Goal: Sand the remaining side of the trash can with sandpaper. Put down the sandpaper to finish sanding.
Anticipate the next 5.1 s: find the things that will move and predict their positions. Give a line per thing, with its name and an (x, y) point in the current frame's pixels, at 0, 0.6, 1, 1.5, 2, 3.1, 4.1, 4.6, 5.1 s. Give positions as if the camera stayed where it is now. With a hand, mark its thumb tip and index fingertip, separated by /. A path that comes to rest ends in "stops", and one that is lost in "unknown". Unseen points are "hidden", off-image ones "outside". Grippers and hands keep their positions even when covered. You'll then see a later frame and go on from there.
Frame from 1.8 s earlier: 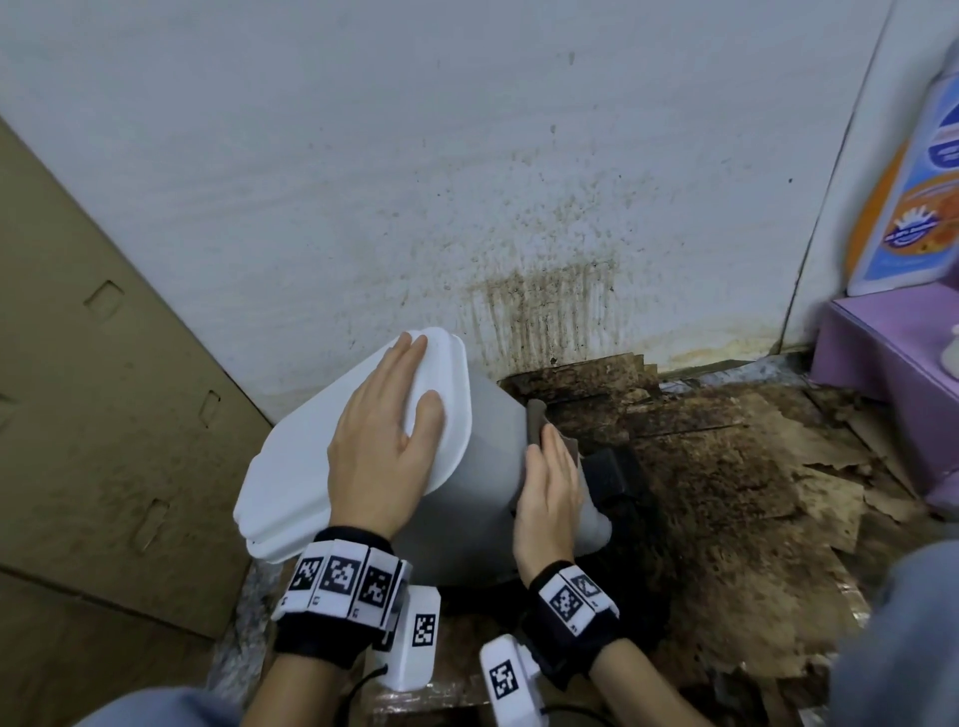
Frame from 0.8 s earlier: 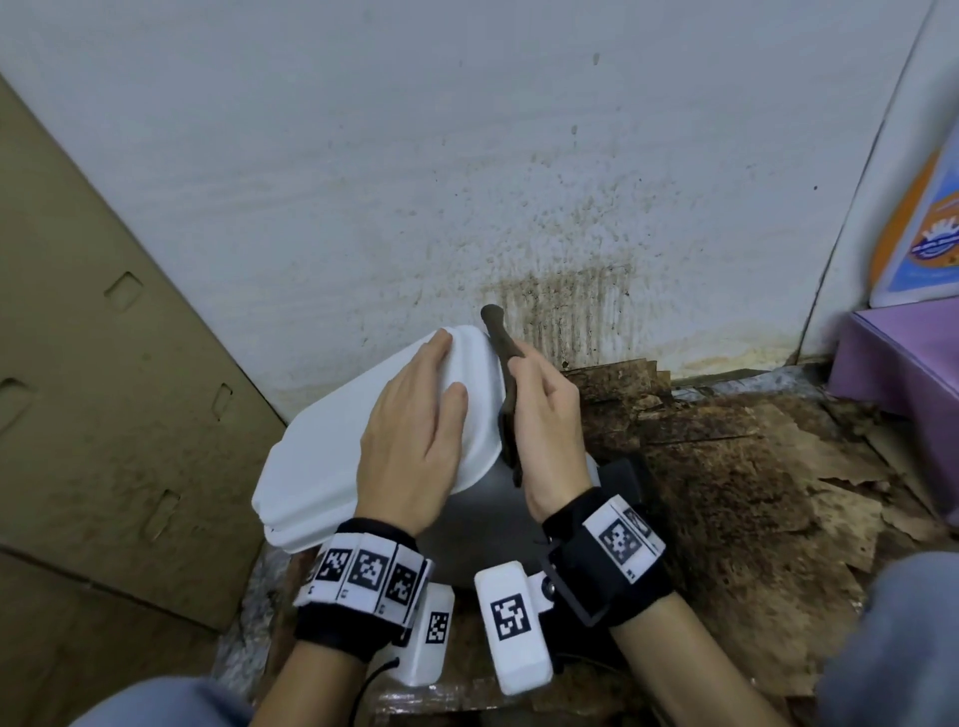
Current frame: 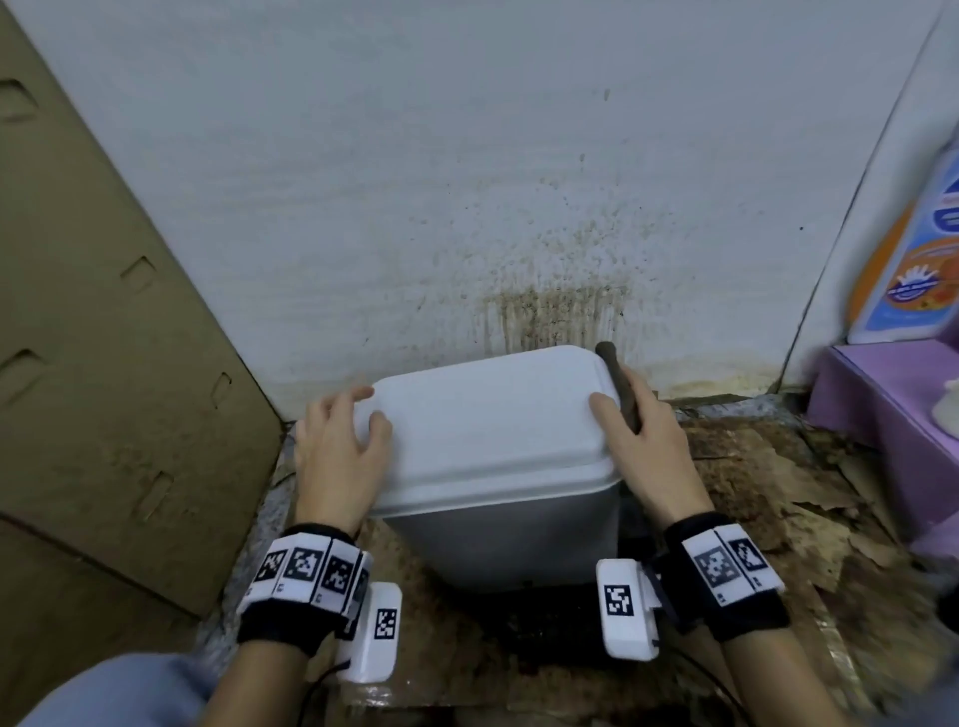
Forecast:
gray trash can with white lid: (494, 468) (522, 474) (528, 475) (524, 478) (535, 480) (543, 476) (537, 478) (534, 480) (541, 478)
dark brown sandpaper sheet: (620, 390) (662, 407) (677, 438) (674, 426) (651, 394) (652, 487) (626, 441) (626, 447) (554, 391)
left hand: (375, 414)/(375, 393) (436, 431)/(372, 407) (436, 408)/(385, 374) (430, 416)/(358, 411) (500, 438)/(383, 424) (478, 407)/(454, 372) (497, 456)/(462, 433) (486, 435)/(459, 414) (481, 444)/(454, 417)
right hand: (597, 390)/(613, 357) (625, 401)/(650, 368) (633, 438)/(685, 414) (646, 421)/(681, 402) (614, 398)/(626, 353) (593, 474)/(660, 461) (585, 444)/(612, 412) (620, 451)/(626, 425) (556, 412)/(548, 372)

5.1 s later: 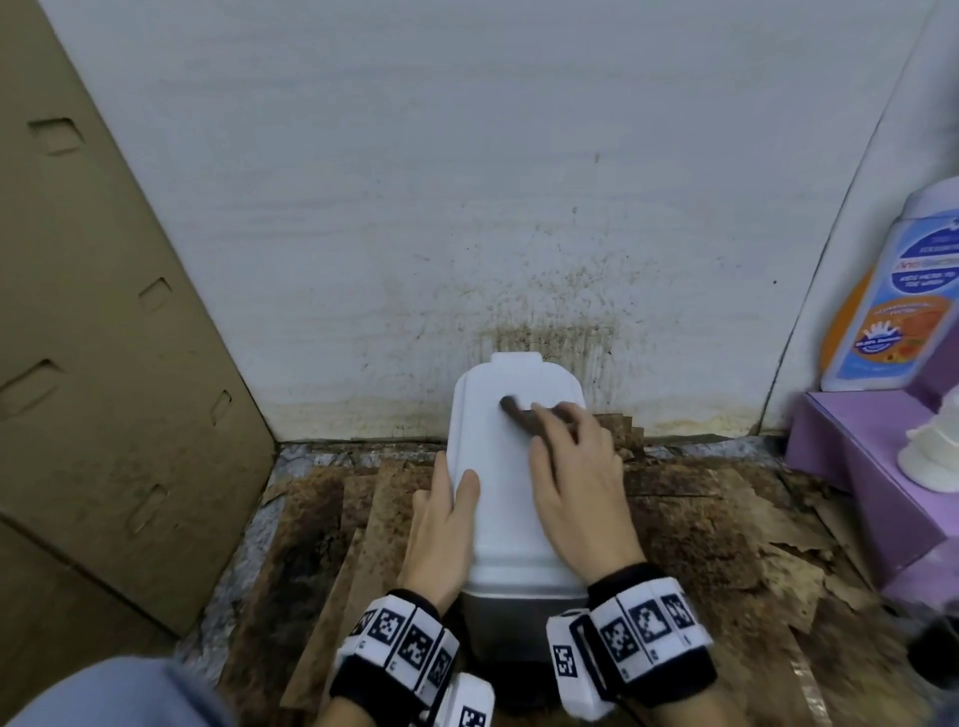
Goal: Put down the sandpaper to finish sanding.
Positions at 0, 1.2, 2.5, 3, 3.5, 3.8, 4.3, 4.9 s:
dark brown sandpaper sheet: (539, 421) (501, 486) (525, 483) (528, 466) (626, 405) (946, 363) outside outside
left hand: (470, 468)/(446, 442) (462, 469)/(452, 452) (478, 474)/(466, 488) (478, 450)/(466, 468) (552, 383)/(555, 386) (819, 314)/(812, 321) outside outside
right hand: (540, 440)/(535, 404) (514, 484)/(512, 452) (573, 465)/(587, 487) (591, 451)/(603, 488) (720, 386)/(706, 416) outside outside outside

